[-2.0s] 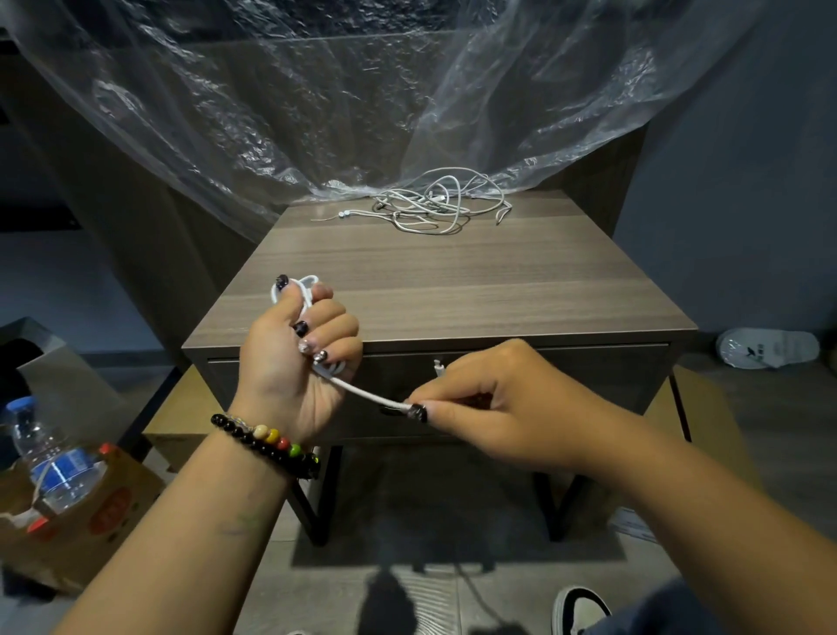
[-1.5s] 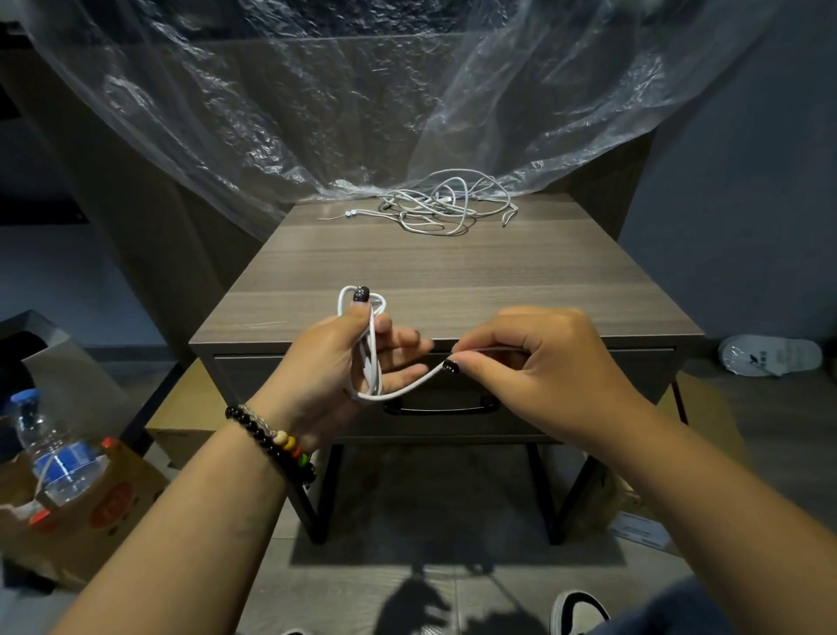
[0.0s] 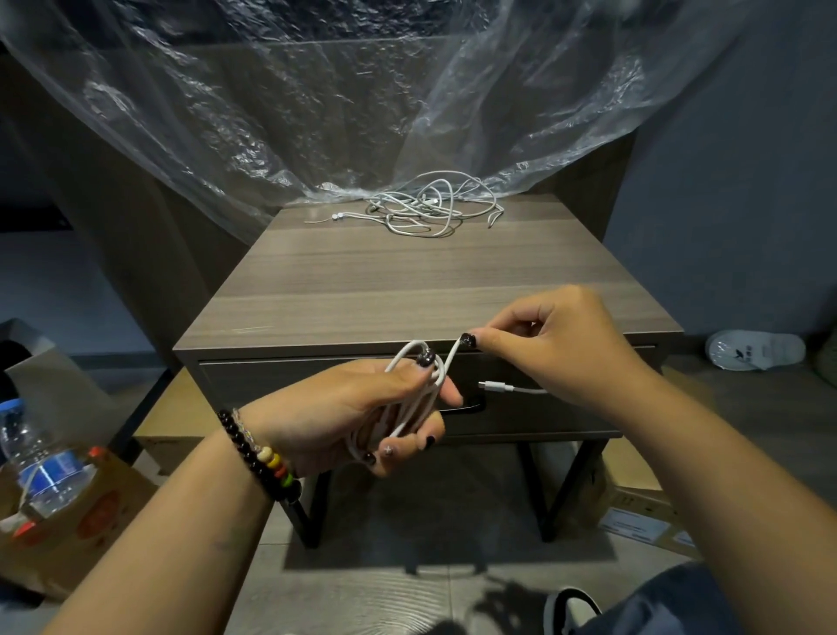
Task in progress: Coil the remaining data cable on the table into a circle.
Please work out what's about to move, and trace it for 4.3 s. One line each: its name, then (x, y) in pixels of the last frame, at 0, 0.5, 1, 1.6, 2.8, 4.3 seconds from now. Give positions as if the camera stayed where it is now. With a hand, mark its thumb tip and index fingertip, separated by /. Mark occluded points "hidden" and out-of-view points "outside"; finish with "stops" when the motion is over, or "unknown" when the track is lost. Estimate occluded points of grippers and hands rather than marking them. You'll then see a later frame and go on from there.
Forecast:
white data cable: (407, 397) (417, 372) (430, 367) (423, 340) (381, 353) (333, 341)
left hand: (434, 368)/(464, 405) (448, 382)/(442, 389) (455, 388)/(449, 371) (440, 344)/(441, 373) (384, 316)/(408, 337) (332, 283)/(373, 300)
right hand: (469, 334)/(474, 340) (468, 326)/(445, 298) (440, 354)/(443, 309) (480, 327)/(462, 317) (417, 371)/(395, 348) (421, 376)/(423, 363)

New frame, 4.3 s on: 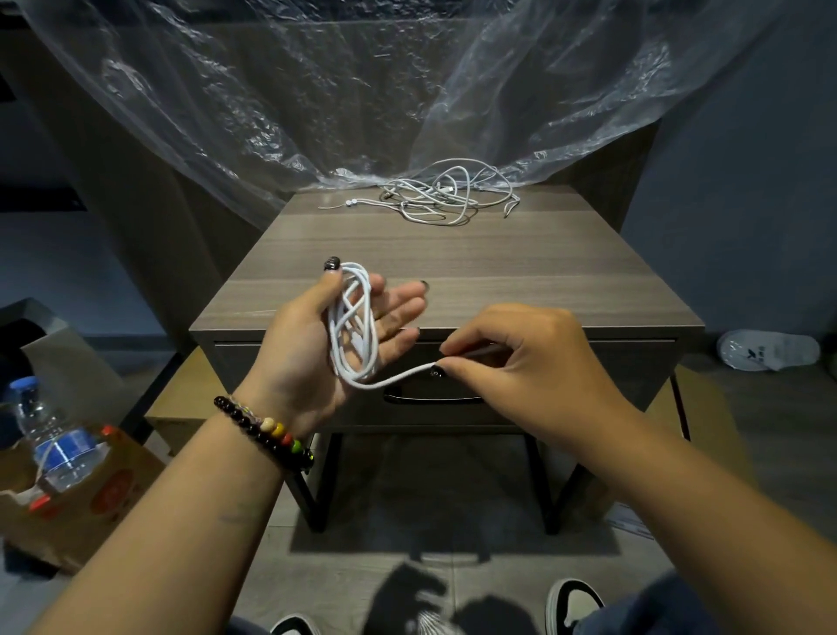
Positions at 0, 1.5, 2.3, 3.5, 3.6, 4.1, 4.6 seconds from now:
white data cable: (352, 325) (418, 361) (336, 287) (350, 259) (343, 260) (323, 251) (441, 325)
thin white lanyard cord: (369, 203) (369, 203) (369, 203) hidden hidden (436, 201) (499, 385)
left hand: (351, 266)/(393, 284) (436, 302)/(472, 347) (317, 234)/(360, 259) (334, 225)/(373, 234) (327, 223)/(368, 234) (292, 217)/(343, 239) (436, 260)/(484, 277)
right hand: (439, 362)/(441, 349) (465, 313)/(462, 295) (400, 236)/(385, 224) (365, 213)/(370, 212) (361, 181)/(354, 183) (401, 164)/(389, 187) (451, 261)/(436, 302)

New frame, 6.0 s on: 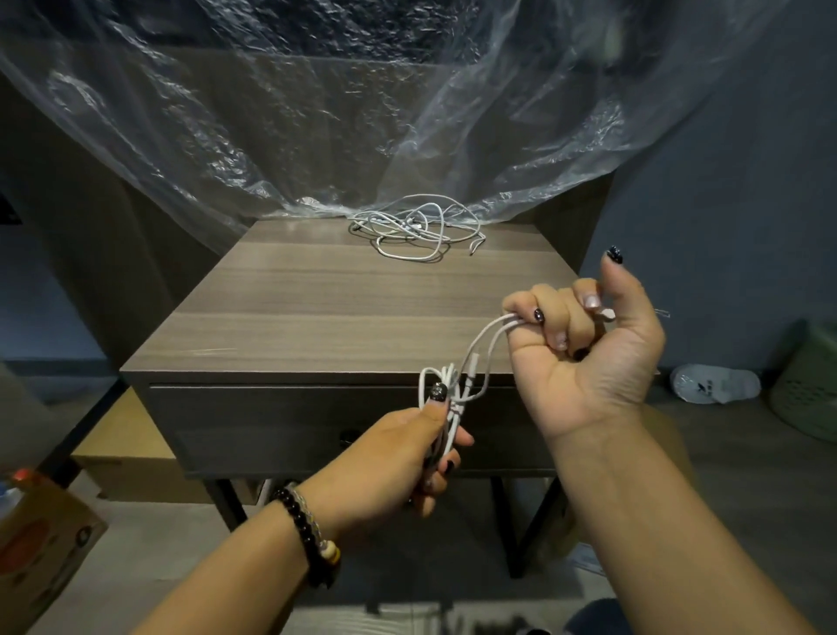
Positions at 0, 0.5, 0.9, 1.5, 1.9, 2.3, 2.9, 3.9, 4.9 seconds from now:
white data cable: (449, 410) (466, 425) (428, 419) (400, 361) (356, 336) (383, 361) (372, 364) (464, 494) (449, 484)
thin white lanyard cord: (507, 322) (490, 305) (450, 335) (426, 361) (399, 348) (409, 373) (403, 384) (421, 444) (424, 425)
left hand: (444, 393)/(473, 438) (468, 431)/(486, 471) (468, 399)/(476, 439) (385, 338)/(436, 380) (341, 319)/(398, 355) (369, 349)/(423, 389) (355, 343)/(402, 393) (465, 492)/(460, 507) (449, 471)/(436, 477)
right hand: (598, 260)/(599, 309) (631, 253)/(592, 307) (566, 250)/(549, 342) (530, 270)/(472, 361) (447, 361)/(430, 359) (477, 397)/(478, 362) (466, 424)/(458, 410) (440, 437)/(425, 427) (437, 405)/(451, 415)

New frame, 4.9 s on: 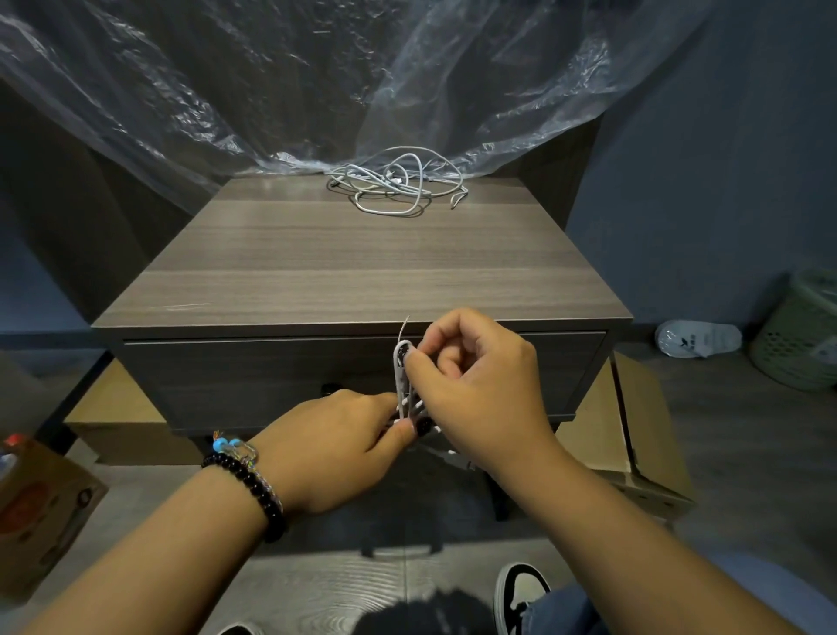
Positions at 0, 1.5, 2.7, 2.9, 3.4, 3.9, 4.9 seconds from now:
white data cable: (425, 426) (378, 381) (464, 376) (424, 320) (346, 327) (331, 327) (369, 345)
thin white lanyard cord: (402, 373) (396, 359) (460, 356) (435, 336) (384, 335) (380, 345) (399, 374)
left hand: (424, 413)/(413, 421) (393, 380)/(387, 374) (447, 393)/(460, 317) (437, 347)/(452, 308) (348, 301)/(396, 315) (333, 303)/(372, 315) (361, 335)/(396, 352)
right hand: (410, 349)/(423, 358) (393, 367)/(393, 375) (450, 331)/(455, 362) (434, 335)/(438, 361) (410, 356)/(414, 366) (422, 367)/(427, 385) (418, 385)/(390, 354)

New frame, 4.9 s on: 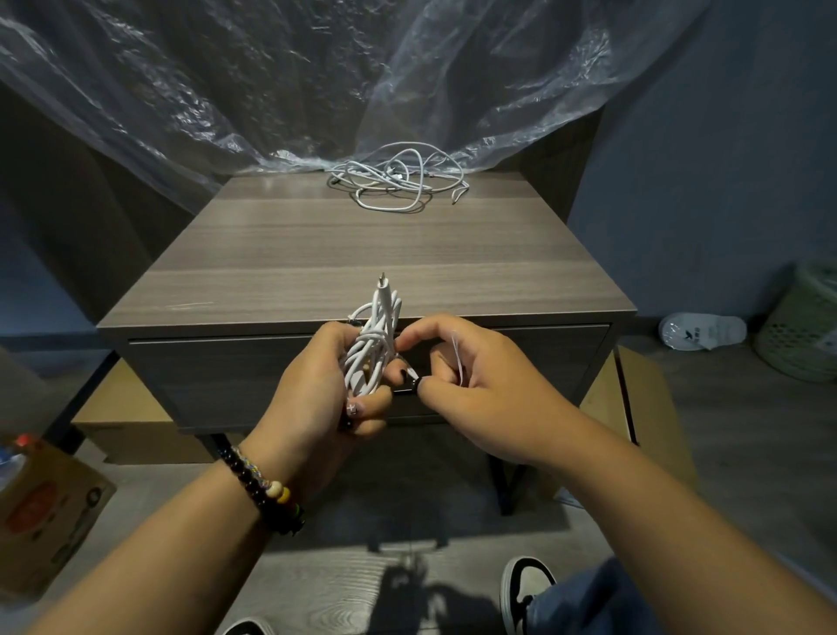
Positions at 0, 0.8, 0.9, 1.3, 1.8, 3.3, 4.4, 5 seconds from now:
white data cable: (373, 340) (351, 319) (346, 311) (358, 323) (379, 325) (457, 399) (396, 293) (416, 310)
thin white lanyard cord: (403, 369) (397, 345) (394, 344) (408, 343) (415, 358) (446, 386) (393, 302) (409, 310)
left hand: (364, 331)/(400, 348) (333, 284)/(385, 318) (328, 279)/(379, 315) (345, 293)/(399, 333) (383, 348)/(391, 342) (415, 424)/(418, 380) (383, 329)/(362, 299) (401, 337)/(378, 313)
right hand: (422, 380)/(393, 349) (452, 357)/(427, 363) (452, 359)/(434, 371) (459, 348)/(446, 368) (453, 357)/(444, 374) (449, 349)/(443, 366) (416, 338)/(411, 343) (416, 343)/(408, 338)

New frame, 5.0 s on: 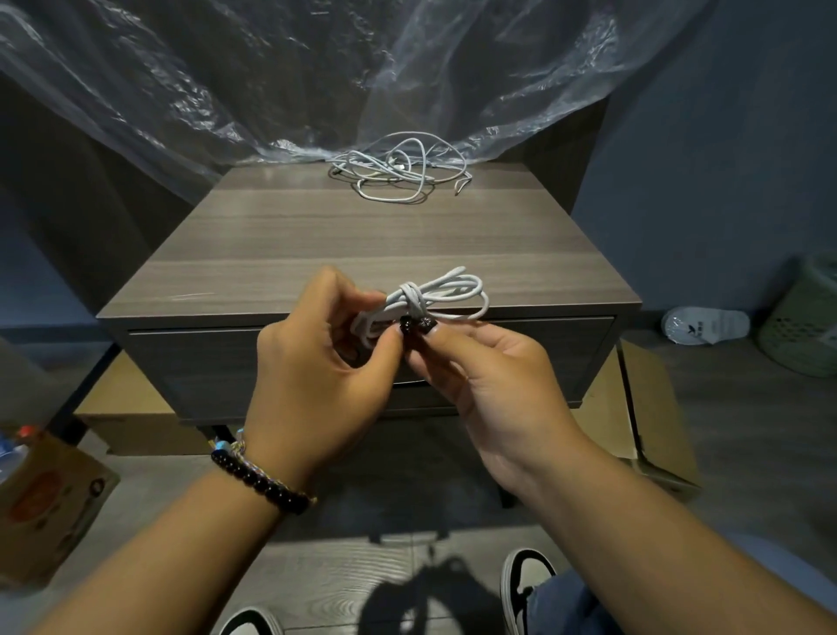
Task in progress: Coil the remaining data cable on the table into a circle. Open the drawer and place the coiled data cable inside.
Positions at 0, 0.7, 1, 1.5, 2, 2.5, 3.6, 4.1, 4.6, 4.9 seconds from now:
white data cable: (418, 300) (447, 312) (461, 318) (471, 322) (456, 337) (398, 358) (295, 392) (291, 397) (293, 383) (261, 380)
thin white lanyard cord: (412, 300) (432, 319) (448, 314) (454, 322) (441, 331) (394, 340) (307, 382) hidden hidden hidden
wooden drawer with black handle: (403, 380) (403, 380) (403, 380) (402, 382) (382, 453) (363, 499) (367, 519) stops
left hand: (403, 327)/(380, 303) (421, 346)/(425, 348) (407, 394)/(423, 330) (419, 388)/(402, 372) (360, 378)/(356, 356) (268, 368)/(232, 287) (256, 436)/(253, 408) (270, 436)/(263, 420) (250, 418)/(248, 430) (270, 413)/(273, 391)
right hand: (418, 334)/(411, 329) (437, 318)/(436, 315) (453, 313)/(476, 301) (458, 318)/(497, 314) (451, 345)/(494, 335) (408, 350)/(438, 345) (321, 376)/(315, 374) (311, 386)/(304, 383) (308, 368)/(318, 372) (351, 396)/(351, 396)

